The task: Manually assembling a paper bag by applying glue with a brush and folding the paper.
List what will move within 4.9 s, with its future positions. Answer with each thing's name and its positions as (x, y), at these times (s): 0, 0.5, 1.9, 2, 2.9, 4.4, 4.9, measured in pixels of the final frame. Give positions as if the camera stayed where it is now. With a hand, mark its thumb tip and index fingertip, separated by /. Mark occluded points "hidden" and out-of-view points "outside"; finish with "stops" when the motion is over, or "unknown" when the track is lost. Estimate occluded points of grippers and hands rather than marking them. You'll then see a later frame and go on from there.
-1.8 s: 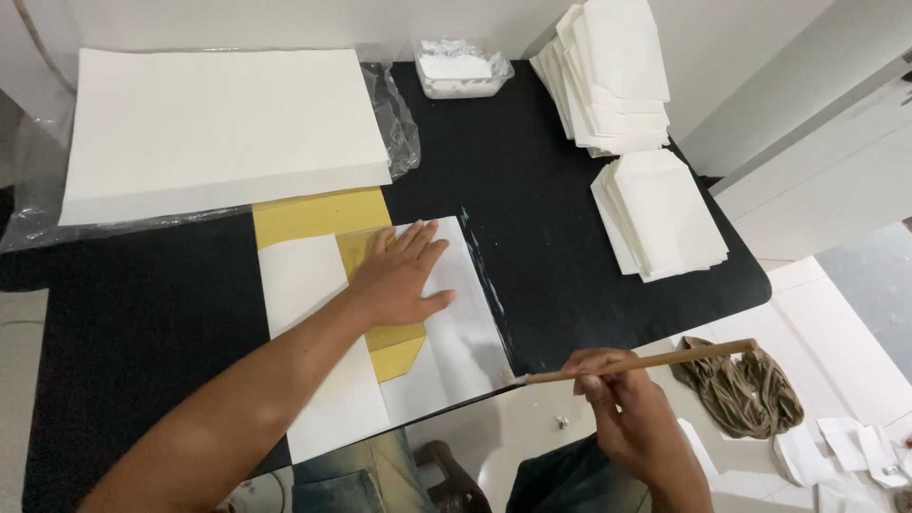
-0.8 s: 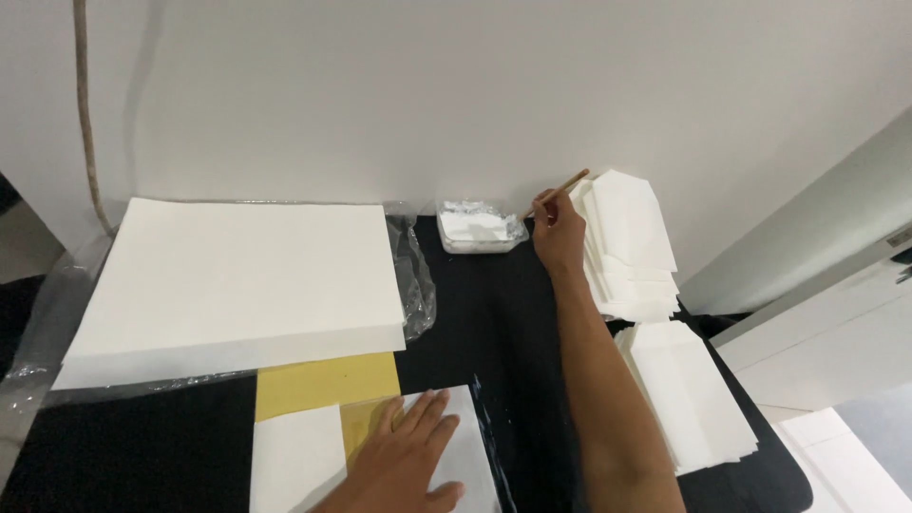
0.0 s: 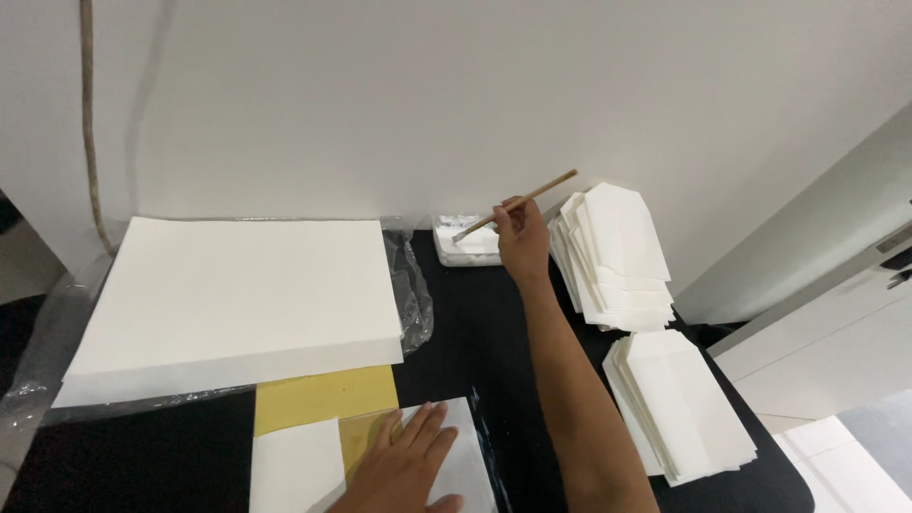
wooden glue brush: (514, 205) (643, 309) outside outside outside outside (597, 486)
left hand: (469, 498)/(457, 434) (465, 506)/(456, 435) (464, 508)/(455, 438) (464, 509)/(456, 439) (464, 509)/(455, 438) (463, 511)/(455, 439) outside/(453, 446)
right hand: (498, 208)/(501, 206) (629, 304)/(635, 302) outside outside outside outside outside/(567, 502)

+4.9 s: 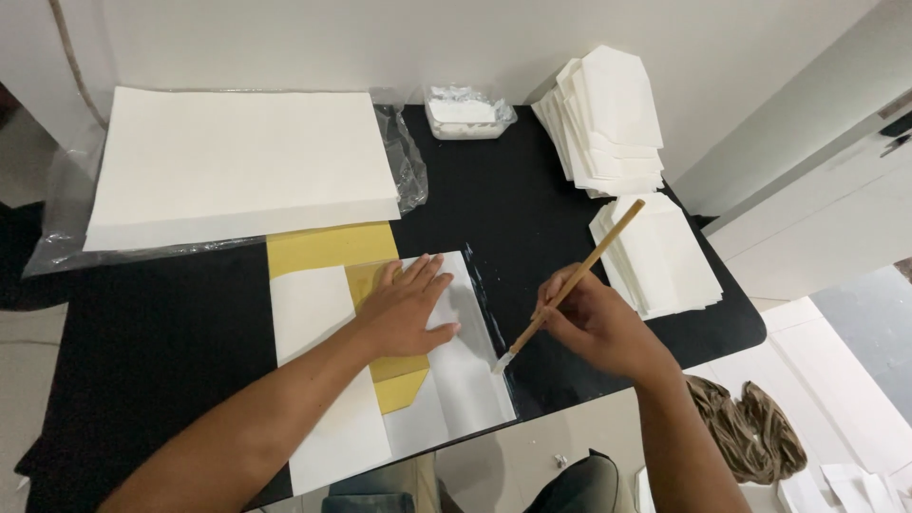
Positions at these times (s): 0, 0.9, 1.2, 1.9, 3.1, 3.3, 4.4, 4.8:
wooden glue brush: (570, 284) (537, 220) (527, 204) (539, 202) (594, 367) (610, 396) (582, 300) (554, 262)
right hand: (539, 319)/(544, 298) (504, 255)/(513, 236) (496, 233)/(506, 219) (502, 210)/(511, 204) (541, 376)/(553, 361) (556, 407)/(570, 395) (543, 325)/(553, 318) (521, 290)/(528, 275)

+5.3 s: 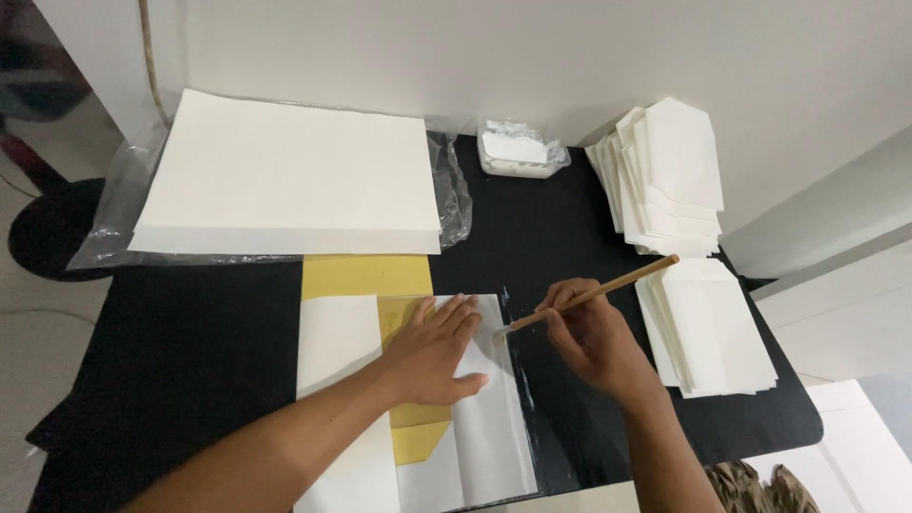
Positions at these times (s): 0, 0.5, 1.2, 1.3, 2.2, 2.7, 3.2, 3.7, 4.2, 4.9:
wooden glue brush: (586, 296) (580, 272) (595, 338) (601, 352) (652, 488) outside (683, 229) (568, 160) (572, 177) (572, 177)
left hand: (486, 380)/(478, 323) (484, 378)/(476, 323) (485, 384)/(477, 326) (490, 381)/(483, 318) (489, 379)/(481, 317) (495, 373)/(480, 306) (482, 343)/(469, 292) (479, 327)/(469, 286) (465, 311)/(473, 311) (458, 291)/(457, 290)
right hand: (546, 319)/(551, 304) (539, 289)/(545, 278) (552, 345)/(564, 333) (555, 360)/(567, 346) (591, 494)/(607, 488) outside/(658, 512) (651, 208)/(665, 208) (560, 153)/(559, 151) (547, 214)/(558, 214) (563, 343)/(501, 344)

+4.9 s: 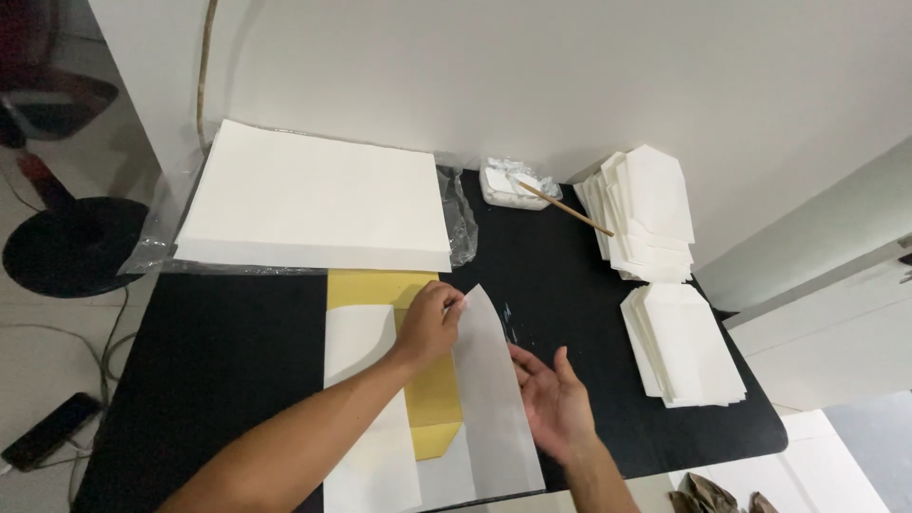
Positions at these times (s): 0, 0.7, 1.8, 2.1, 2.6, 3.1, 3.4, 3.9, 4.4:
white paper bag sheet: (425, 406) (428, 400) (398, 403) (396, 406) (400, 401) (400, 403) (400, 398) (401, 404) (402, 394)
left hand: (467, 302)/(465, 302) (393, 357)/(387, 325) (382, 451)/(369, 334) (381, 451)/(373, 332) outside/(410, 434) outside/(419, 482) outside/(419, 508) (383, 488)/(365, 419) (402, 507)/(370, 414)
right hand: (561, 346)/(505, 349) (549, 380)/(508, 368) (500, 359)/(451, 337) (466, 344)/(424, 332) (401, 361)/(387, 339) (391, 371)/(401, 316) (391, 320)/(405, 281) (398, 406)/(405, 348) outside/(408, 442)

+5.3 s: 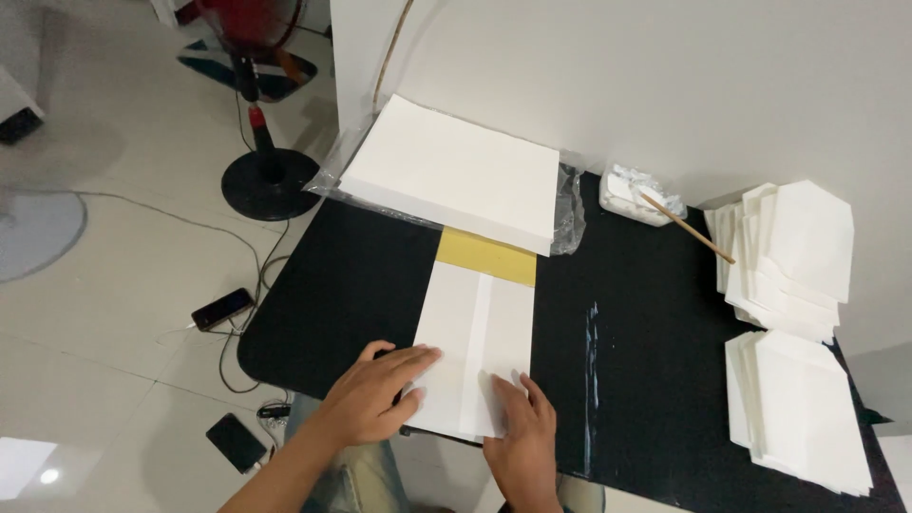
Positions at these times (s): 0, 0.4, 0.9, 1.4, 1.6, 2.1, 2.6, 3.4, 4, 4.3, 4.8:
left hand: (418, 391)/(439, 352) (427, 380)/(453, 358) (441, 368)/(456, 344) (449, 351)/(457, 311) (446, 352)/(460, 337) (452, 351)/(480, 333) (466, 359)/(465, 356) (471, 379)/(477, 346) (455, 381)/(471, 335) (455, 393)/(470, 339) (454, 429)/(476, 329)
right hand: (497, 429)/(497, 381) (490, 400)/(495, 367) (487, 369)/(488, 353) (508, 370)/(515, 344) (497, 378)/(506, 344) (492, 373)/(506, 336) (494, 365)/(507, 337) (496, 377)/(502, 334) (479, 395)/(490, 337) (468, 419)/(486, 335) (464, 430)/(480, 315)

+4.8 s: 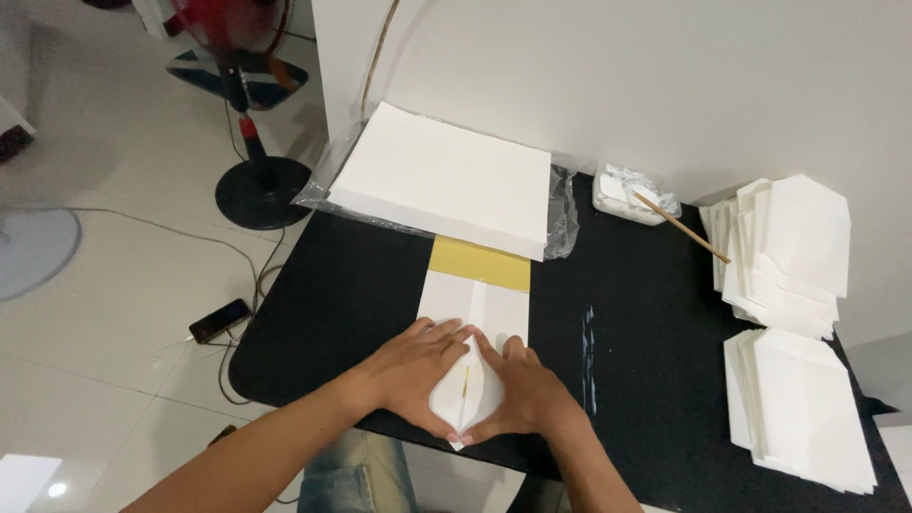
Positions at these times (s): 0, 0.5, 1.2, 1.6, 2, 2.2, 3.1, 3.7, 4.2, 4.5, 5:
left hand: (453, 445)/(473, 340) (456, 455)/(473, 330) (433, 414)/(441, 348) (455, 444)/(467, 337) (455, 451)/(471, 331) (453, 454)/(473, 330) (452, 352)/(458, 346) (431, 396)/(461, 379) (443, 459)/(467, 387) (453, 462)/(466, 388) (452, 458)/(466, 388)
right hand: (463, 446)/(476, 326) (462, 455)/(477, 326) (504, 417)/(499, 364) (464, 449)/(479, 341) (460, 456)/(476, 328) (461, 458)/(475, 328) (487, 358)/(488, 349) (484, 405)/(461, 385) (452, 466)/(463, 392) (448, 461)/(456, 400) (459, 449)/(460, 439)

